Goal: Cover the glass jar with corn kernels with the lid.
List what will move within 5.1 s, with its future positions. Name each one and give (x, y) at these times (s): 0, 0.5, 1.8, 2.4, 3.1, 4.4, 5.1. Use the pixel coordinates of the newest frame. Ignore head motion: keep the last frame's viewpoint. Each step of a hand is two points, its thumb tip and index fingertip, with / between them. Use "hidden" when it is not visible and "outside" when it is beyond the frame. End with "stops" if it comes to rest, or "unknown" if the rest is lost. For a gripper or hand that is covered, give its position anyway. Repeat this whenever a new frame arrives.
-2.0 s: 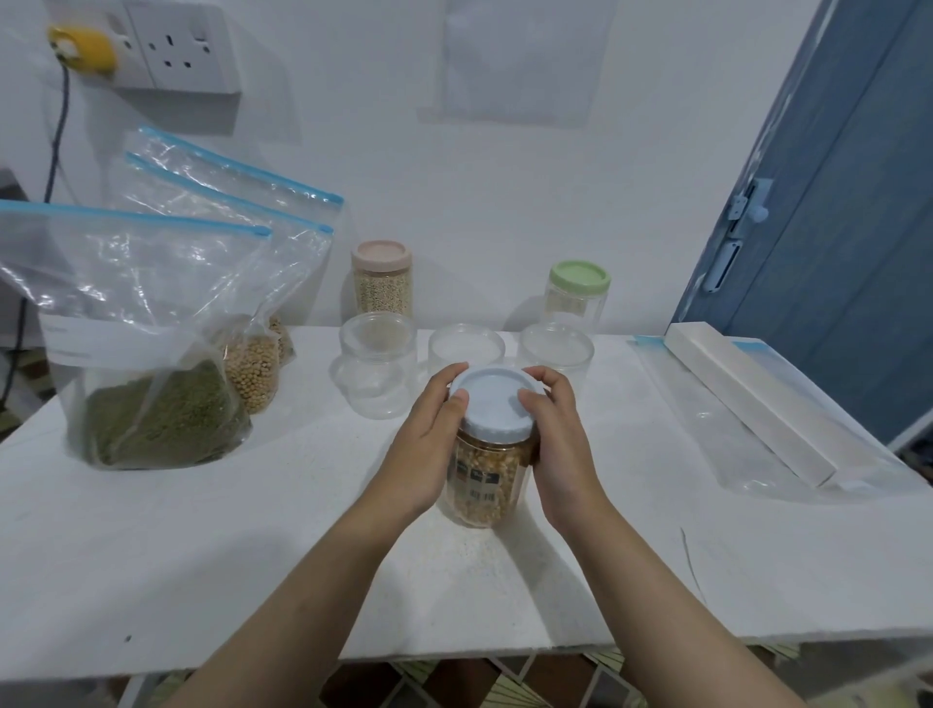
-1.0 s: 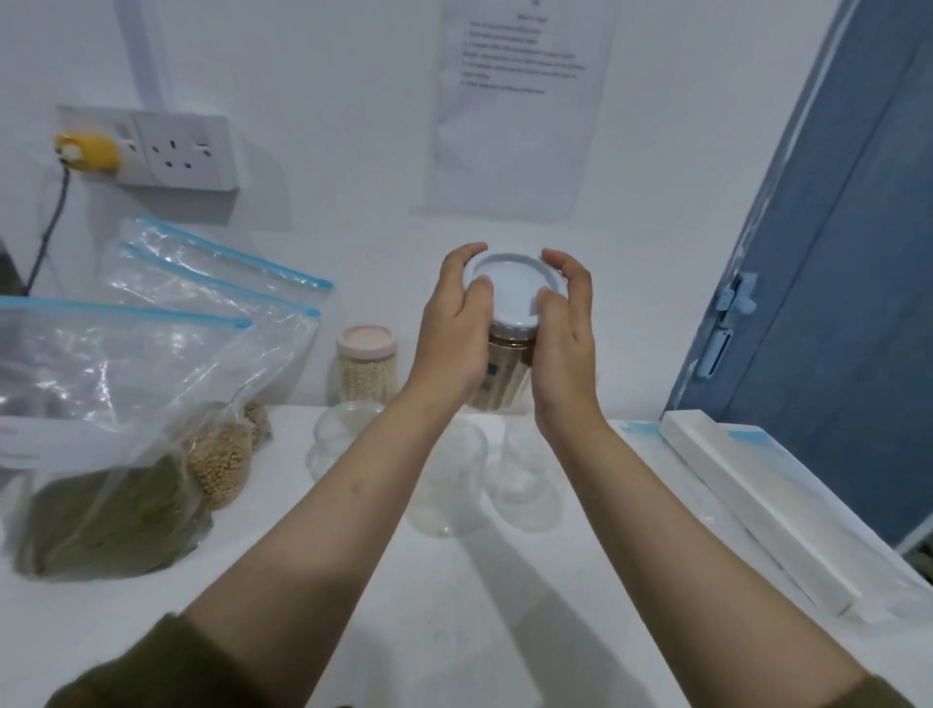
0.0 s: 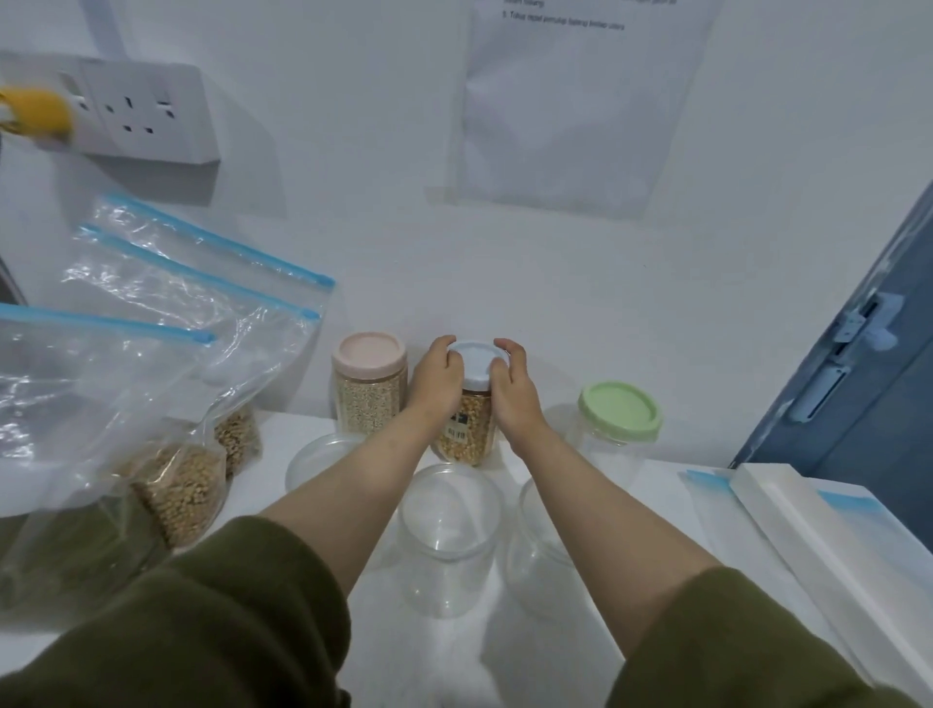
clear ribbed glass jar: (608, 454) hidden outside outside outside outside outside
green jar lid: (620, 410) (620, 410) (436, 602) outside outside outside outside
left hand: (450, 352)/(453, 335) (545, 356)/(553, 329) (355, 580)/(372, 501) outside/(336, 645) outside/(333, 629) outside/(343, 630) outside/(339, 644)
right hand: (497, 361)/(494, 342) (629, 358)/(640, 334) (490, 642)/(514, 535) outside/(424, 698) (447, 693)/(430, 652) outside/(434, 656) outside/(437, 660)

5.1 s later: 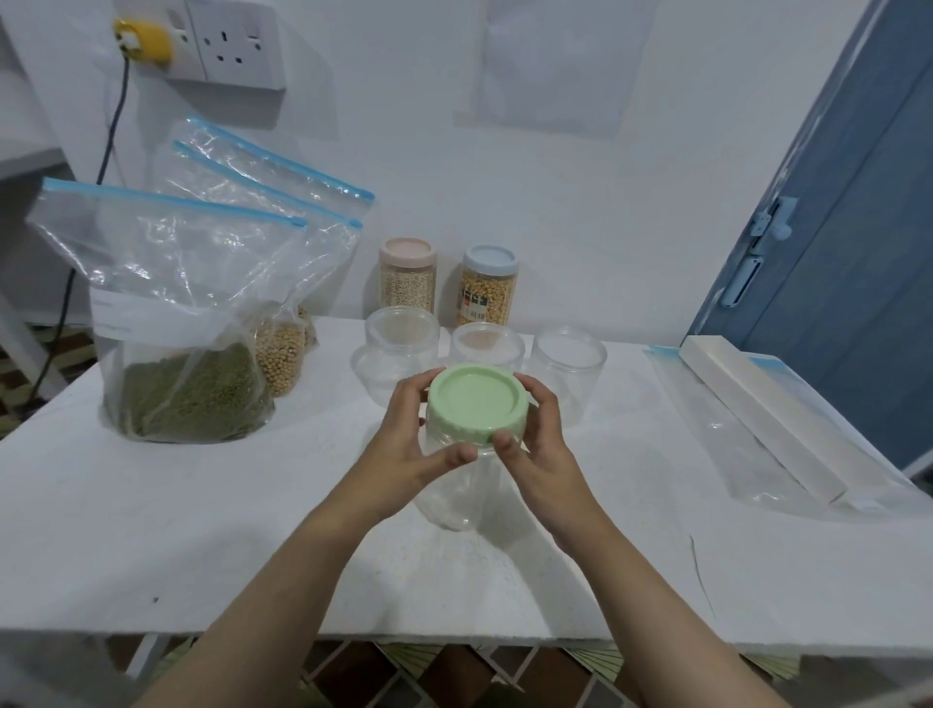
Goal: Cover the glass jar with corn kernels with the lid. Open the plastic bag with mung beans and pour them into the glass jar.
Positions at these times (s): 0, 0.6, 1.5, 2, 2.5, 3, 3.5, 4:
clear ribbed glass jar: (468, 470) (465, 470) (484, 444) (515, 434) stops
green jar lid: (478, 401) (476, 400) (595, 368) (603, 472) stops
left hand: (488, 445)/(451, 369) (473, 456)/(443, 373) (503, 436)/(453, 365) (545, 419)/(487, 366) (501, 378)/(464, 343) (168, 308)/(148, 264) (128, 298)/(79, 247) (121, 297)/(67, 232)
right hand: (495, 422)/(508, 376) (474, 425)/(500, 367) (573, 393)/(613, 353) (589, 500)/(623, 467) (617, 424)/(635, 390) (348, 320)/(351, 285) (194, 300)/(236, 259) (229, 315)/(253, 256)

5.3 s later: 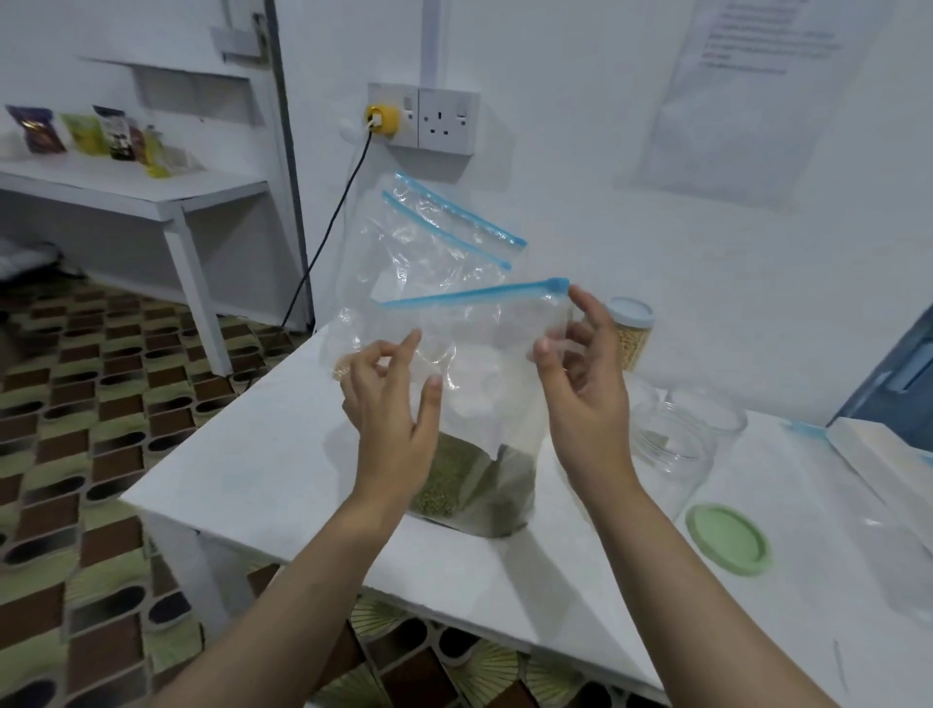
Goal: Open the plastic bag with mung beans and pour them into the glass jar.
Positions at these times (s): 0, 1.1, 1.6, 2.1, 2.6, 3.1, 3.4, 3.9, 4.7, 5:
zip bag of mung beans: (474, 409) (474, 417) (480, 401) (483, 400) (483, 390) (492, 392) (489, 365) (479, 375) (464, 381) (467, 386)
left hand: (432, 373)/(418, 328) (579, 305)/(571, 290) (457, 264)/(454, 260) (453, 254)/(457, 245) (450, 260)/(445, 219) (458, 343)/(450, 304) (477, 301)/(459, 248) (478, 341)/(464, 277) (421, 350)/(411, 304) (426, 358)/(414, 306)
right hand: (541, 337)/(573, 288) (582, 329)/(587, 307) (621, 323)/(619, 299) (584, 325)/(584, 301) (537, 322)/(525, 302) (539, 316)/(531, 277) (571, 305)/(549, 261) (511, 316)/(512, 275) (522, 334)/(549, 263) (529, 346)/(557, 281)

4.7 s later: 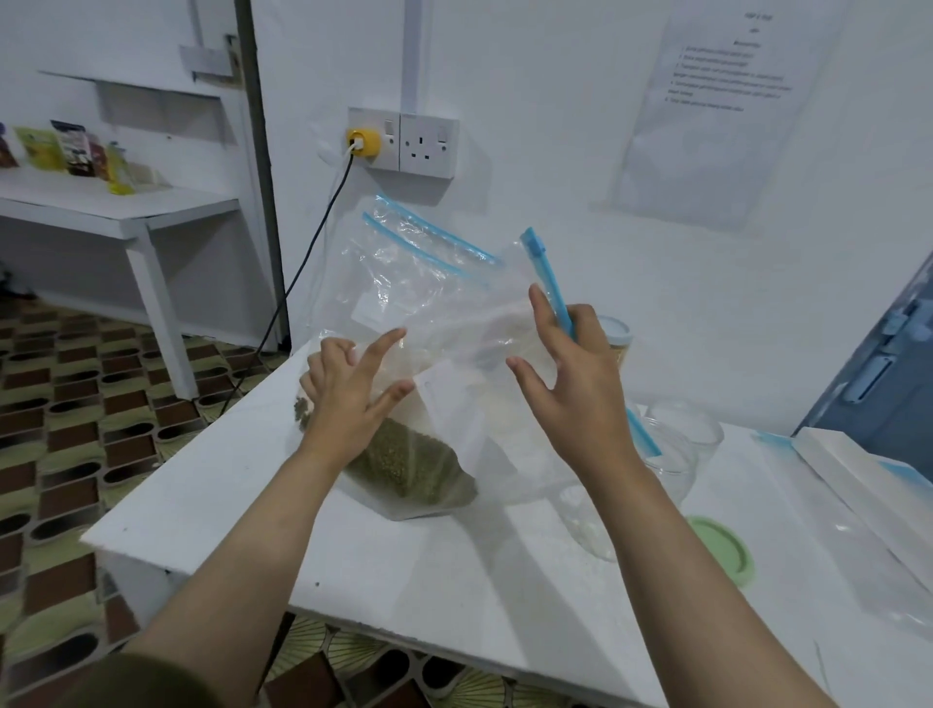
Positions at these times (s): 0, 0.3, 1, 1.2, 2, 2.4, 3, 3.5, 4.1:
zip bag of mung beans: (455, 403) (457, 408) (452, 419) (460, 420) (480, 374) (534, 309) (559, 298) (564, 286) (582, 276)
left hand: (411, 373)/(399, 326) (416, 380)/(401, 328) (378, 399)/(323, 357) (367, 389)/(324, 353) (400, 330)/(356, 289) (455, 210)/(418, 165) (482, 188)/(452, 135) (502, 151)/(475, 93) (525, 132)/(501, 71)
right hand: (513, 355)/(538, 286) (520, 368)/(546, 304) (521, 380)/(540, 318) (530, 382)/(552, 322) (575, 344)/(607, 279) (689, 278)/(710, 219) (685, 300)/(736, 241) (695, 305)/(745, 251) (712, 309)/(769, 252)

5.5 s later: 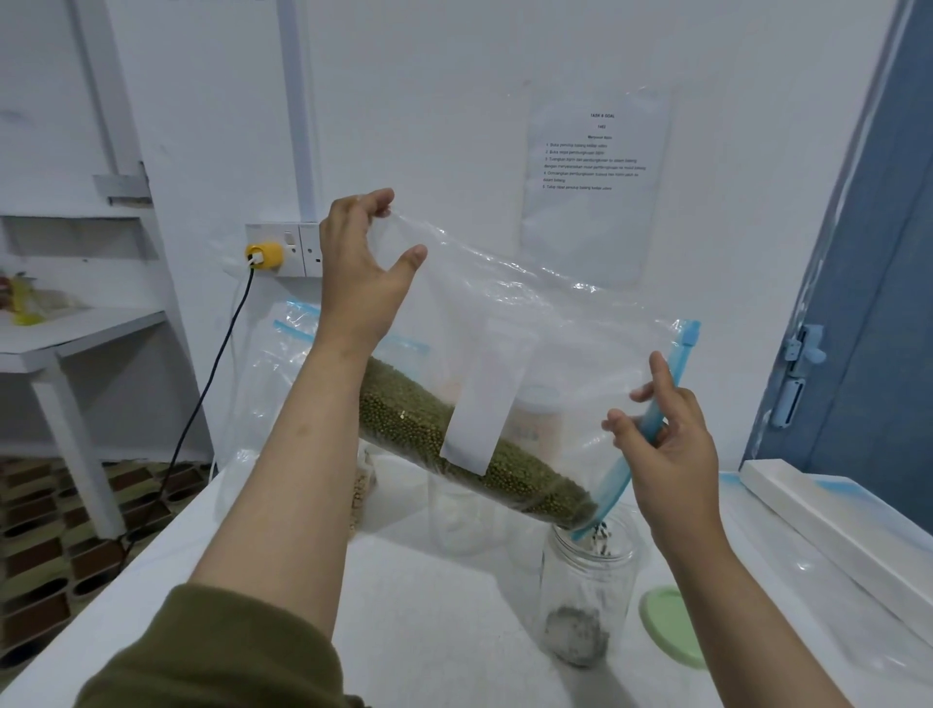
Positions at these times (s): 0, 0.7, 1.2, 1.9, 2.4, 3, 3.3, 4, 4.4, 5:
left hand: (422, 245)/(394, 193) (414, 247)/(385, 197) (418, 247)/(388, 195) (424, 248)/(395, 195) (426, 246)/(398, 194) (430, 251)/(402, 199) (434, 250)/(406, 198) (436, 244)/(408, 193) (438, 243)/(409, 191) (447, 237)/(417, 189)
right hand: (615, 409)/(658, 348) (614, 406)/(655, 347) (616, 410)/(655, 349) (619, 415)/(660, 355) (619, 414)/(659, 355) (621, 419)/(664, 361) (624, 420)/(667, 362) stops

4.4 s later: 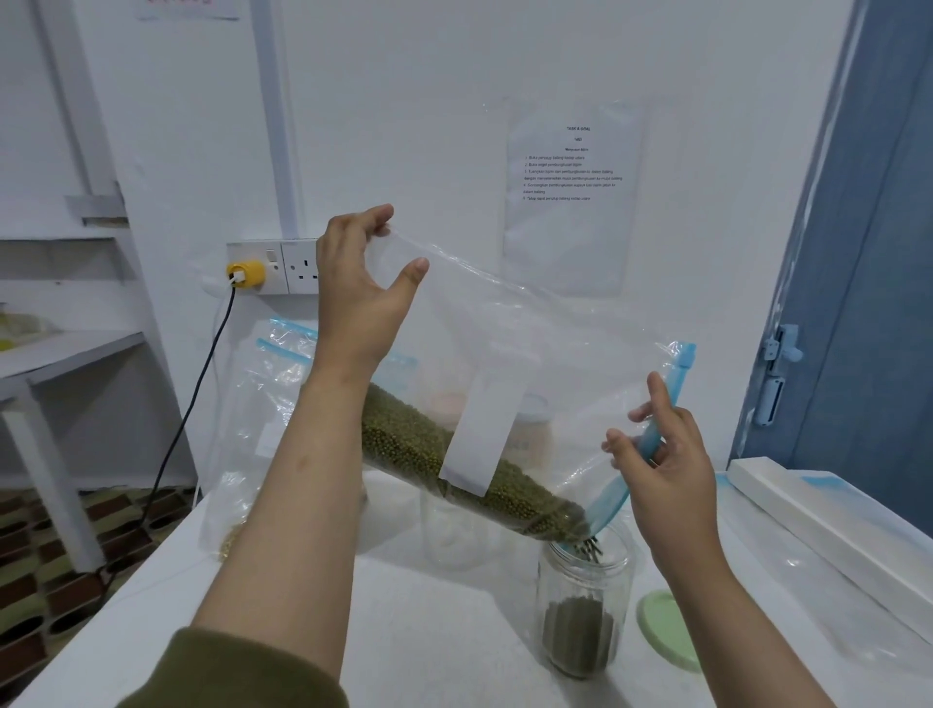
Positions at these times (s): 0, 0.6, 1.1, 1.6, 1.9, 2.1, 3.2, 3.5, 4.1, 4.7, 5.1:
left hand: (422, 258)/(392, 207) (432, 252)/(399, 205) (426, 254)/(398, 206) (430, 256)/(404, 208) (431, 256)/(405, 208) (431, 256)/(405, 208) (430, 254)/(405, 208) (433, 253)/(408, 208) stops

